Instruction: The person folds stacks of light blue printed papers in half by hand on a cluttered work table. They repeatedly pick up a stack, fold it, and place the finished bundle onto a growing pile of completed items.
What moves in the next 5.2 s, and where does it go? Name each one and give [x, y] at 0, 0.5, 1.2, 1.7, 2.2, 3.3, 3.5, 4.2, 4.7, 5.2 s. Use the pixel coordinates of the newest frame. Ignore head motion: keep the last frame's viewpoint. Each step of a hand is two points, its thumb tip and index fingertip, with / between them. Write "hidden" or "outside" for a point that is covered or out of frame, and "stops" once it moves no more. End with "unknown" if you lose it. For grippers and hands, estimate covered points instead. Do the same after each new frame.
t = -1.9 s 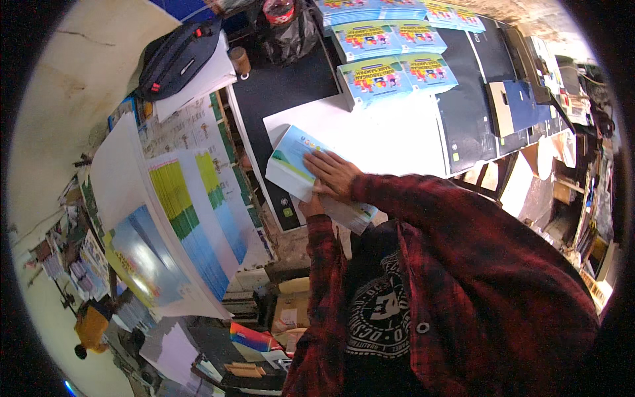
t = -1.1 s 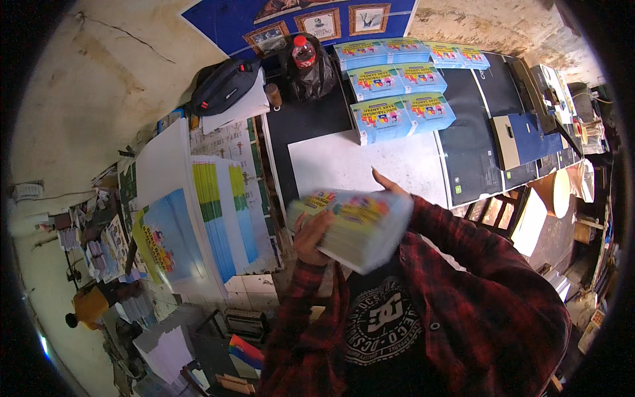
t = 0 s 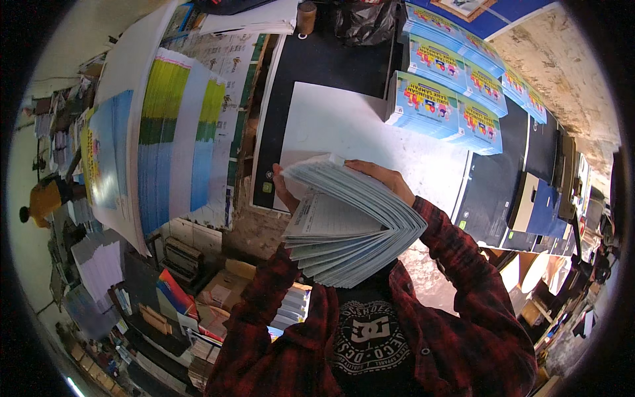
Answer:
stack of folded light blue printed papers: [349, 220] [362, 125] [385, 172] [357, 190] [353, 201] [353, 203] [350, 201] [343, 203] [340, 203] [346, 202]
left hand: [342, 219]/[323, 187] [374, 180]/[337, 152] [384, 184]/[378, 181] [345, 200]/[347, 196] [346, 215]/[341, 204] [338, 203]/[342, 197] [336, 206]/[335, 198] [335, 213]/[329, 200] [310, 216]/[308, 205] [331, 210]/[327, 200]
right hand: [363, 190]/[351, 164] [374, 178]/[365, 150] [398, 176]/[394, 171] [374, 198]/[376, 191] [387, 197]/[387, 180] [369, 206]/[370, 206] [372, 206]/[371, 206] [365, 208]/[367, 199] [382, 202]/[395, 177] [371, 206]/[377, 195]

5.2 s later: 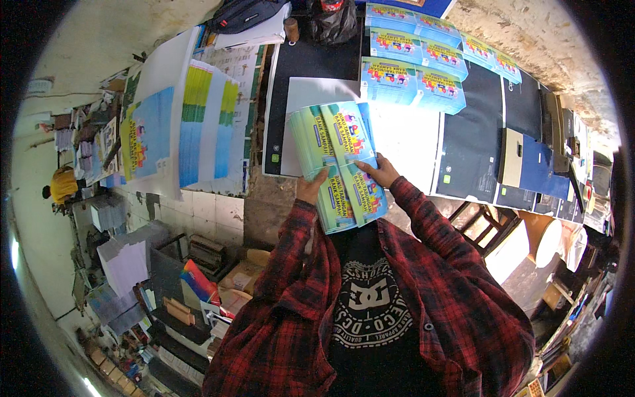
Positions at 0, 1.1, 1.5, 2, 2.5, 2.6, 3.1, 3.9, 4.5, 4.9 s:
stack of folded light blue printed papers: [337, 166] [338, 166] [323, 169] [320, 167] [301, 179] [311, 172] [345, 157] [343, 158] [318, 166] [317, 168]
left hand: [324, 171]/[323, 167] [327, 169]/[327, 168] [296, 178]/[295, 176] [294, 180]/[293, 176] [267, 197]/[266, 189] [284, 184]/[283, 178] [332, 160]/[327, 160] [324, 158]/[319, 163] [281, 169]/[284, 167] [279, 172]/[280, 171]
right hand: [357, 165]/[366, 160] [357, 164]/[367, 152] [364, 161]/[365, 150] [331, 168]/[362, 146] [355, 158]/[362, 139] [356, 160]/[357, 140] [358, 153]/[372, 138] [353, 162]/[374, 136] [343, 165]/[352, 155] [344, 159]/[352, 155]

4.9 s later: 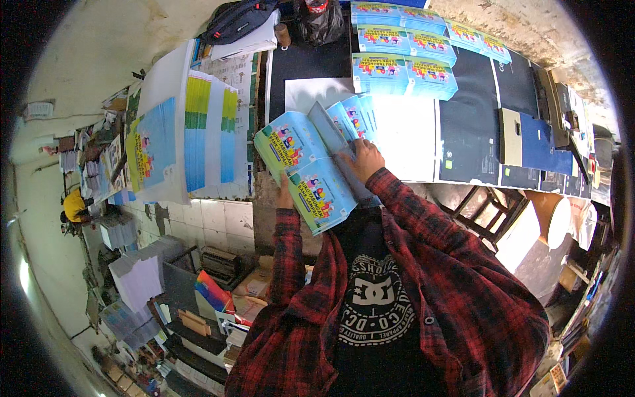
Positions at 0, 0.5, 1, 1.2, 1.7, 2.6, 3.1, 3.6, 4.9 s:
stack of folded light blue printed papers: [319, 166] [309, 173] [316, 167] [318, 165] [328, 156] [321, 161] [330, 154] [334, 155] [341, 154]
left hand: [283, 173]/[284, 172] [267, 188]/[273, 186] [283, 177]/[280, 175] [291, 170]/[288, 172] [316, 155]/[310, 159] [292, 171]/[291, 165] [297, 163]/[298, 158] [315, 162]/[318, 159] [325, 157]/[331, 157]
right hand: [345, 154]/[353, 150] [335, 170]/[342, 167] [326, 166]/[328, 158] [331, 166]/[334, 151] [338, 168]/[337, 159] [355, 159]/[350, 146] [358, 147]/[367, 139] [361, 153]/[354, 136] [356, 151]/[364, 151]

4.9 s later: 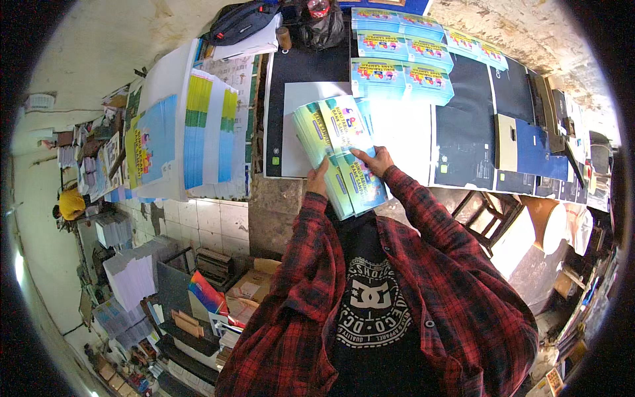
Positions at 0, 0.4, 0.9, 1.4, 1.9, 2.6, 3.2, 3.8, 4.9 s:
stack of folded light blue printed papers: [339, 156] [323, 164] [343, 155] [326, 160] [342, 155] [336, 157] [334, 158] [327, 162] [322, 161]
left hand: [324, 158]/[329, 159] [301, 175]/[302, 171] [329, 154]/[325, 160] [290, 169]/[298, 171] [331, 154]/[332, 154] [320, 159]/[323, 159] [321, 159]/[319, 161] [299, 169]/[302, 167] [291, 165]/[295, 163]
right hand: [354, 153]/[362, 154] [359, 156]/[361, 136] [355, 153]/[375, 131] [366, 154]/[364, 134] [355, 152]/[364, 137] [342, 161]/[342, 135] [355, 144]/[358, 127] [357, 145]/[369, 123] [359, 146]/[364, 131]

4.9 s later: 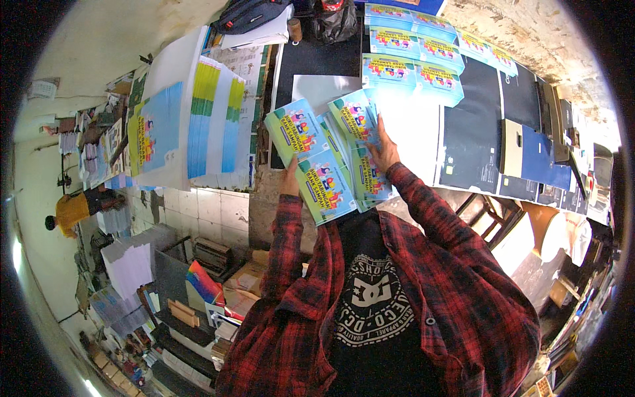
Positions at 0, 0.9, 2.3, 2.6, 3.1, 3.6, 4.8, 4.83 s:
stack of folded light blue printed papers: [327, 156] [332, 156] [346, 150] [329, 156] [351, 148] [342, 148] [350, 149] [345, 151]
left hand: [296, 159]/[300, 157] [305, 159]/[305, 156] [322, 146]/[324, 154] [297, 154]/[300, 151] [333, 141]/[334, 144] [340, 146]/[337, 141] [324, 144]/[326, 150] [319, 147]/[320, 152]
right hand: [366, 142]/[371, 127] [369, 146]/[368, 125] [367, 147]/[377, 133] [371, 149]/[368, 127] [367, 144]/[375, 139] [374, 145]/[372, 136] [376, 145]/[384, 129] [376, 146]/[386, 127]

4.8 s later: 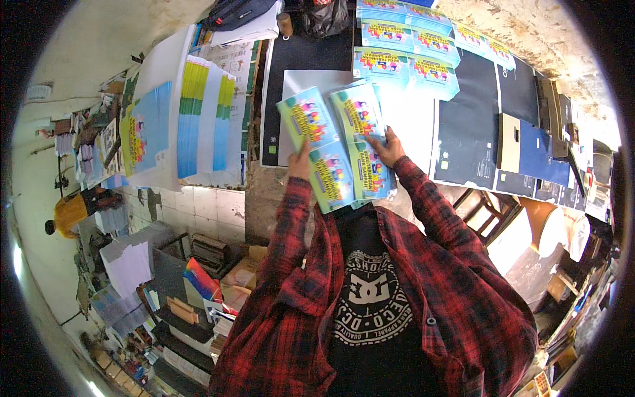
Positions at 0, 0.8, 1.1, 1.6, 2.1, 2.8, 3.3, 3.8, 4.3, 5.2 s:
stack of folded light blue printed papers: [336, 147] [348, 141] [333, 145] [346, 143] [327, 154] [335, 159] [359, 131] [360, 128] stops
left hand: [310, 143]/[311, 148] [356, 133]/[351, 131] [304, 143]/[310, 149] [349, 137]/[338, 146] [320, 156]/[310, 156] [319, 169]/[322, 166] [292, 137]/[261, 123] [347, 138]/[349, 117] [354, 160]/[352, 106] [344, 138]/[349, 114]
right hand: [368, 141]/[378, 121] [373, 136]/[382, 119] [369, 141]/[380, 120] [363, 144]/[390, 117] [334, 170]/[356, 130] [346, 165]/[347, 143] [376, 150]/[363, 109] [373, 140]/[364, 118] [364, 126]/[387, 89] [374, 129]/[373, 114]

